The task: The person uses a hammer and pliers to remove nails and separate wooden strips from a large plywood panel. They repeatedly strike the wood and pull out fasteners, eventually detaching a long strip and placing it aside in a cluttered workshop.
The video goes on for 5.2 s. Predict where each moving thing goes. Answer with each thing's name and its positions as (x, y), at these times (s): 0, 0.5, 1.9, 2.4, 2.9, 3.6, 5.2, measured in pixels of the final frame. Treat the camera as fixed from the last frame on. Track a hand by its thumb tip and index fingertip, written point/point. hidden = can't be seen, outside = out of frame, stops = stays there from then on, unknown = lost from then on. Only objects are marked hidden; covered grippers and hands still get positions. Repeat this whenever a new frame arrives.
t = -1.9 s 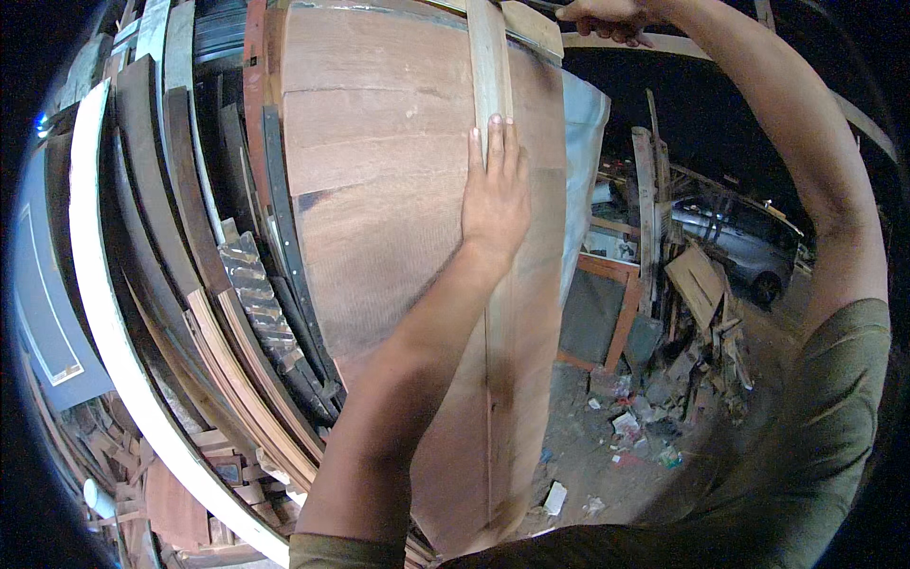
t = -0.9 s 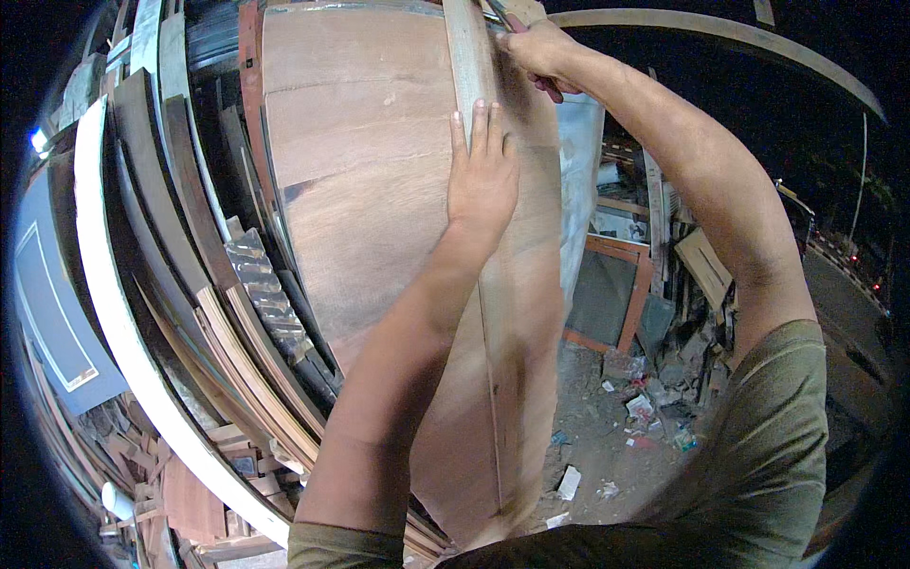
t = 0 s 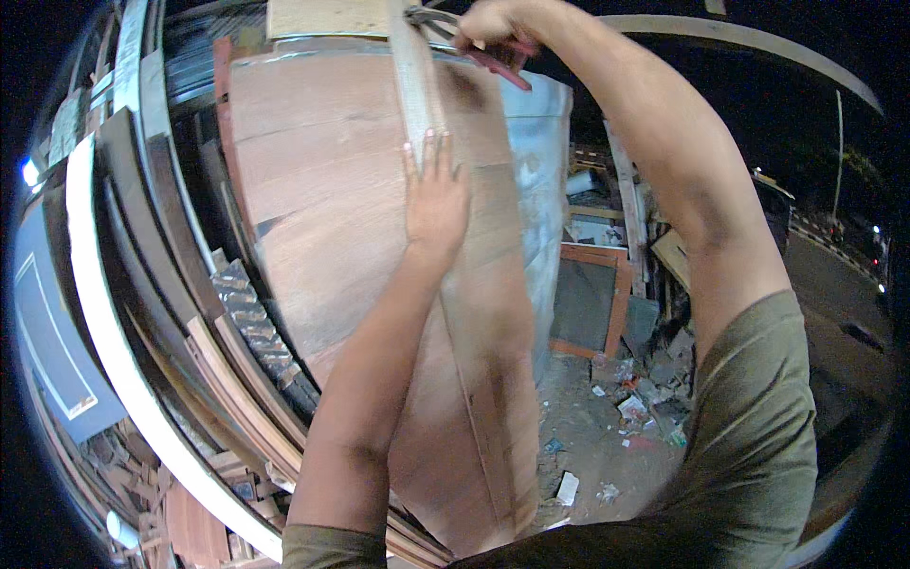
long wooden strip: (458, 292) (458, 292) (428, 319) (452, 379) (468, 418) (468, 418) (443, 459)
red-handled pincer pliers: (466, 44) (434, 82) (562, 341) (608, 486) (597, 530) outside hidden
left hand: (462, 183)/(457, 167) (466, 189)/(463, 163) (437, 192)/(434, 161) unknown
right hand: (457, 48)/(476, 59) (423, 69)/(428, 80) (559, 356)/(555, 366) (601, 494)/(598, 497) (595, 543)/(592, 547) outside (506, 534)/(521, 521)

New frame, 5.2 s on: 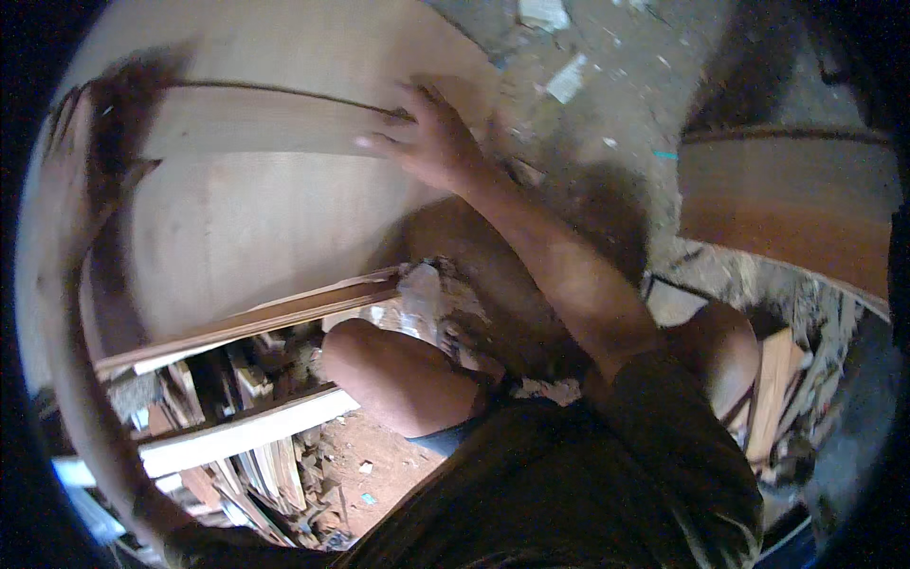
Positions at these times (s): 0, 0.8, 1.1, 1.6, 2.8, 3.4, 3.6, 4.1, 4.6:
long wooden strip: (185, 121) (281, 36) outside (749, 36) (344, 204) (387, 243) (369, 268) (483, 127) (487, 159)
right hand: (369, 151)/(399, 90) (211, 110)/(231, 10) outside unknown

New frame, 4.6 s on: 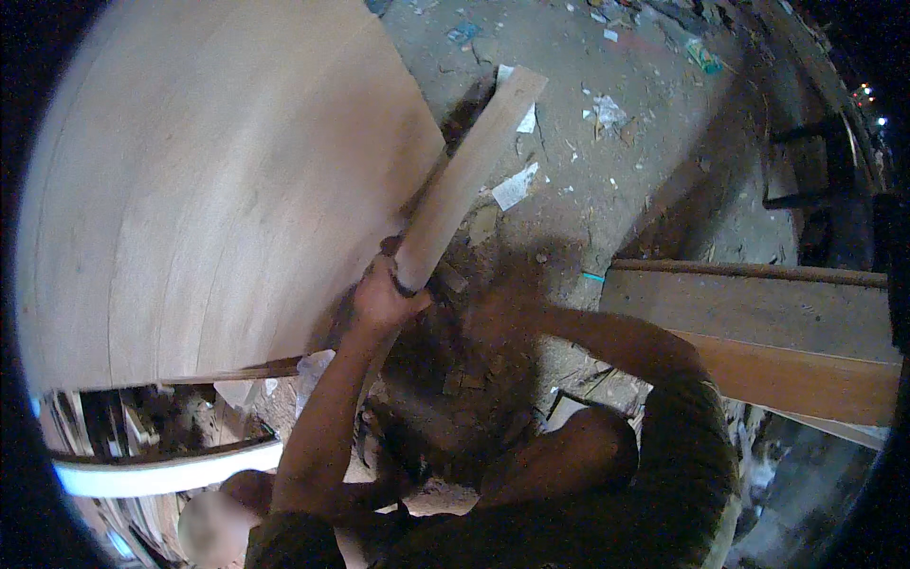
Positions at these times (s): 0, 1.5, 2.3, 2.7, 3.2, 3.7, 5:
long wooden strip: (418, 259) (420, 341) (391, 361) (397, 352) (432, 278) (427, 321) (418, 352)
red-handled pincer pliers: (449, 320) (446, 334) (525, 351) (540, 288) (527, 255) (539, 271) (544, 277)
left hand: (426, 295)/(393, 263) (422, 375)/(399, 355) (377, 359)/(359, 358) (386, 348)/(369, 342) (428, 288)/(405, 267) (427, 335)/(420, 305) (430, 318)/(414, 301)
right hand: (474, 318)/(474, 307) (440, 355)/(453, 316) (525, 360)/(523, 345) (543, 327)/(540, 319) (544, 280)/(539, 277) (567, 300)/(561, 281) (548, 300)/(543, 296)

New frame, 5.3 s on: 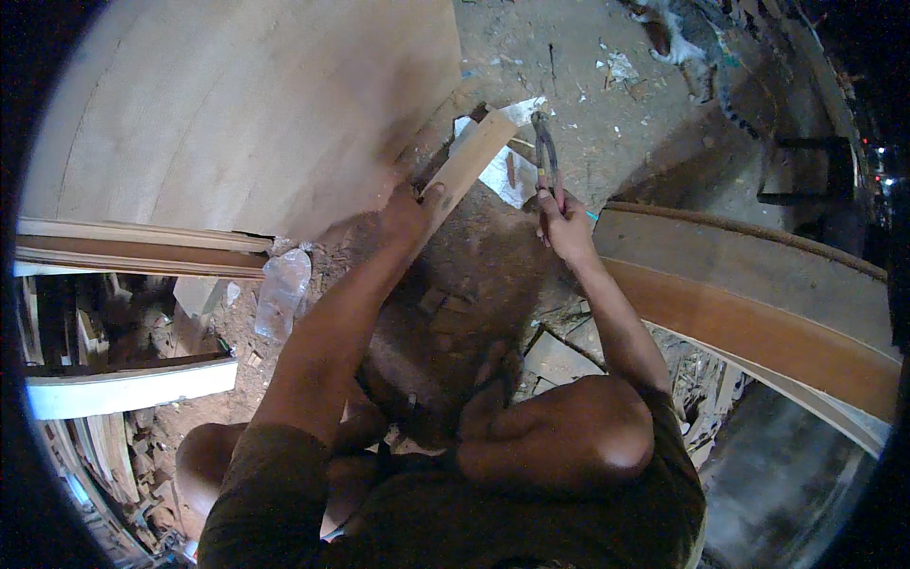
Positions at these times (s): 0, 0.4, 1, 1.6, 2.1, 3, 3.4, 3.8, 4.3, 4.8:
long wooden strip: (437, 206) (453, 193) (458, 191) (463, 186) (469, 177) (458, 133) (414, 18) hidden hidden hidden
red-handled pincer pliers: (549, 171) (526, 168) (528, 125) (539, 147) (519, 153) (529, 112) outside hidden hidden hidden
left hand: (436, 191)/(410, 185) (453, 188)/(425, 194) (452, 183)/(426, 186) (454, 185)/(428, 190) (458, 180)/(431, 179) (446, 128)/(420, 120) outside/(373, 18) unknown
right hand: (541, 197)/(538, 200) (530, 196)/(542, 184) (515, 161)/(528, 148) (512, 178)/(528, 169) (505, 189)/(524, 175) (535, 136)/(542, 141) outside/(588, 2) unknown

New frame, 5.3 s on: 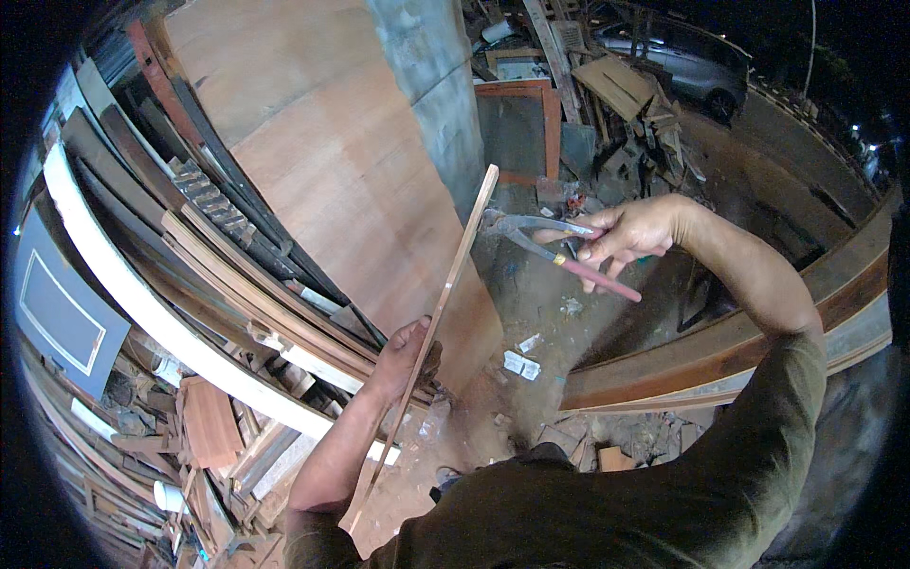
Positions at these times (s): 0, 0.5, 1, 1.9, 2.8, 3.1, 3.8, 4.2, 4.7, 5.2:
long wooden strip: (429, 330) (427, 334) (390, 334) (369, 339) (251, 316) (251, 309) (259, 298) (231, 317) (206, 321) (137, 342)
red-handled pincer pliers: (557, 245) (503, 287) (444, 317) (392, 321) (393, 258) (391, 206) (339, 221) (344, 192) (250, 289) (197, 337)
left hand: (424, 319)/(431, 344) (422, 316)/(434, 339) (347, 293)/(372, 303) (331, 286)/(354, 291) (233, 288)/(258, 304) (228, 301)/(263, 301) (233, 298)/(262, 309) (214, 307)/(242, 320) (186, 289)/(209, 300) (110, 290)/(131, 307)
right hand: (580, 263)/(544, 242) (503, 321)/(481, 308) (452, 349)/(443, 320) (417, 350)/(420, 339) (440, 308)/(394, 259) (423, 229)/(380, 190) (322, 272)/(322, 276) (346, 225)/(347, 225) (250, 323)/(239, 314) (195, 359)/(204, 367)

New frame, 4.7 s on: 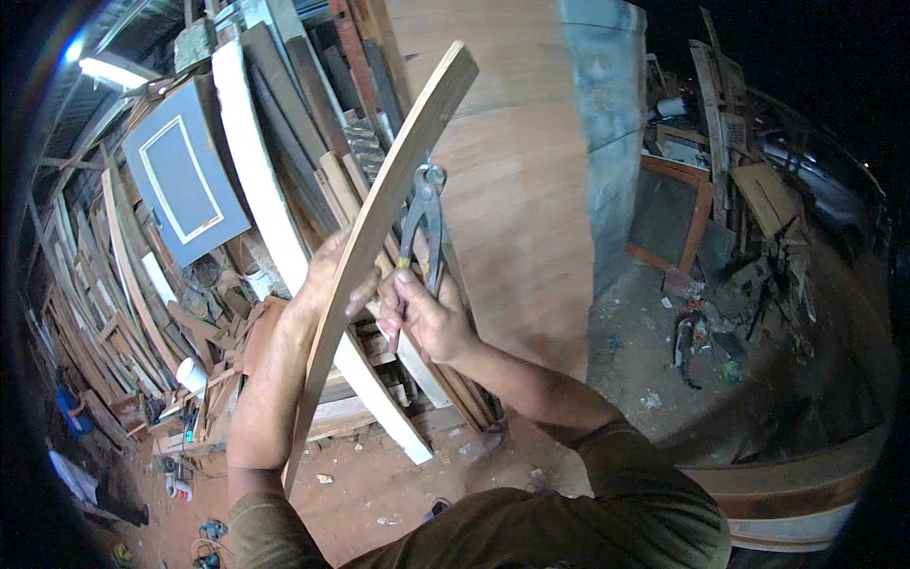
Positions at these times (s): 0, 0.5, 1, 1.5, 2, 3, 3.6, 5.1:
long wooden strip: (358, 256) (275, 239) (292, 261) (334, 320) (357, 405) (291, 393) (280, 375) (231, 399)
red-handled pincer pliers: (419, 249) (335, 265) (337, 272) (321, 277) (309, 280) (287, 323) (296, 313) (338, 311)
left hand: (353, 221)/(369, 241) (272, 184)/(286, 209) (271, 180)/(294, 201) (309, 226)/(331, 237) (289, 346)/(299, 341) (273, 368)/(279, 364) (243, 289)/(256, 287) (232, 402)/(234, 398)
right hand: (406, 275)/(396, 264) (322, 282)/(326, 293) (322, 284)/(330, 264) (353, 274)/(360, 267) (304, 293)/(307, 291) (289, 335)/(290, 331) (293, 326)/(296, 326) (328, 294)/(338, 300)

